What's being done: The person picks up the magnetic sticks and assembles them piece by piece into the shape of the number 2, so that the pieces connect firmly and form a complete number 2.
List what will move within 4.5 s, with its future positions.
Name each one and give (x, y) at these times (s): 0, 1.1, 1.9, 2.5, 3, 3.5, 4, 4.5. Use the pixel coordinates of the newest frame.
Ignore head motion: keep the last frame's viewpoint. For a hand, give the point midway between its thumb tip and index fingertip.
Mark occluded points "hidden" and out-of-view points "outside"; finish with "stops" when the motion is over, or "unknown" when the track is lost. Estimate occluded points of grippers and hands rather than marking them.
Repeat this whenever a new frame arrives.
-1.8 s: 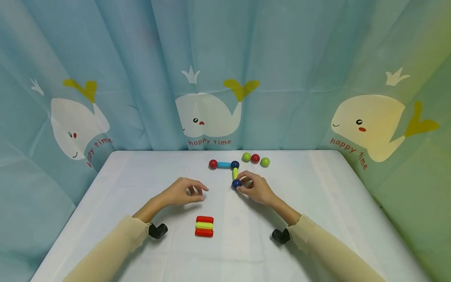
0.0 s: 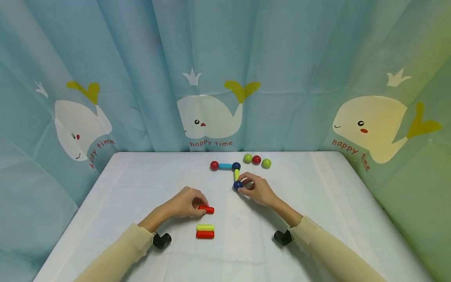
red magnetic stick: (206, 209) (220, 183) (226, 184) (226, 185) stops
left hand: (215, 211) (229, 184) (235, 185) (235, 186) (235, 186) (237, 180) (245, 159) (254, 155)

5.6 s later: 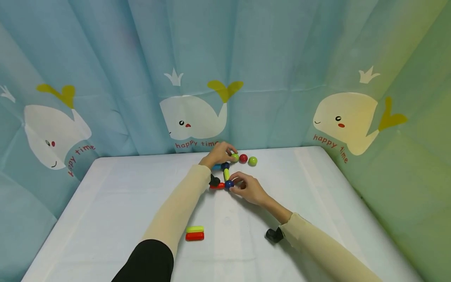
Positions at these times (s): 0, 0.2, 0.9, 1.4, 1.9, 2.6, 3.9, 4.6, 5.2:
green magnetic ball: (235, 157) (235, 157) (232, 154) (215, 159) (199, 169) (201, 183) stops
left hand: (246, 157) (246, 157) (243, 154) (226, 158) (208, 170) (210, 183) stops

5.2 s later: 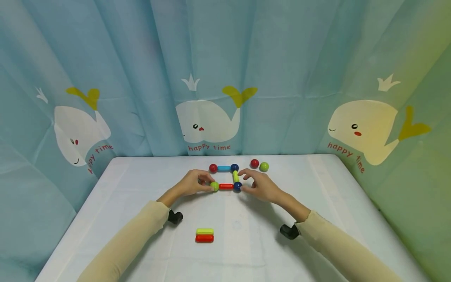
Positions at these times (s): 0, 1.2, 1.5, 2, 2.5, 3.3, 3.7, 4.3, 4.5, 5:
yellow-green magnetic stick: (205, 231) (205, 231) (205, 231) (204, 231) (205, 231) (206, 228) (215, 220) (228, 202) (229, 200) (223, 199)
right hand: (248, 182) (215, 217) (210, 228) (210, 231) (211, 232) (213, 229) (223, 220) (236, 200) (237, 197) (232, 196)

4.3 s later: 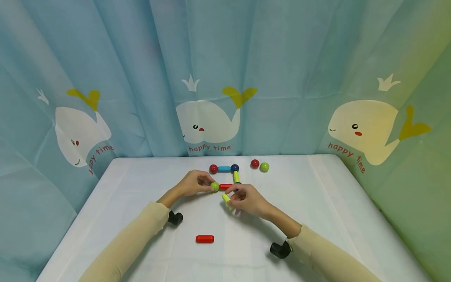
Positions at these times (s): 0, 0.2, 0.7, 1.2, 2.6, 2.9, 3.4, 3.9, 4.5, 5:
yellow-green magnetic stick: (228, 202) (229, 200) (224, 199) (219, 196) (215, 197) stops
right hand: (236, 200) (237, 197) (232, 196) (228, 194) (224, 196) (223, 196) (223, 196) (230, 194) (258, 179) (271, 168)

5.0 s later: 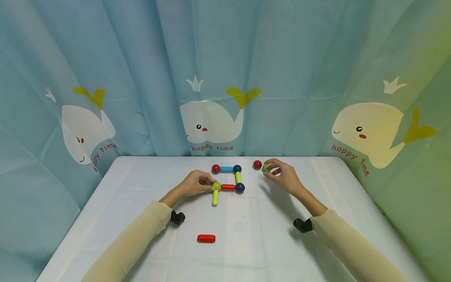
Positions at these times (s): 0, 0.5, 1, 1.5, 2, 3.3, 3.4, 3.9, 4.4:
green magnetic ball: (267, 168) (267, 168) (267, 168) (267, 168) (267, 168) (264, 176) (263, 177) (255, 184) (241, 194)
right hand: (273, 169) (278, 164) (275, 167) (275, 168) (275, 168) (274, 176) (273, 177) (264, 185) (249, 195)

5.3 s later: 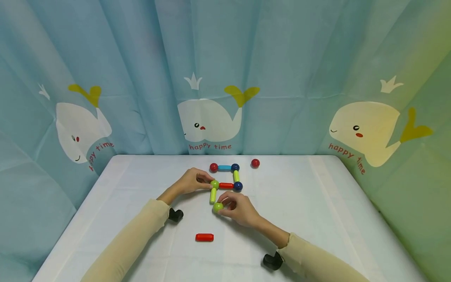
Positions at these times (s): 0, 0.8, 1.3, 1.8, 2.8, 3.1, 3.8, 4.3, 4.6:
right hand: (226, 208) (220, 207) (219, 207) (221, 208) (223, 212) (216, 223) (211, 236) stops

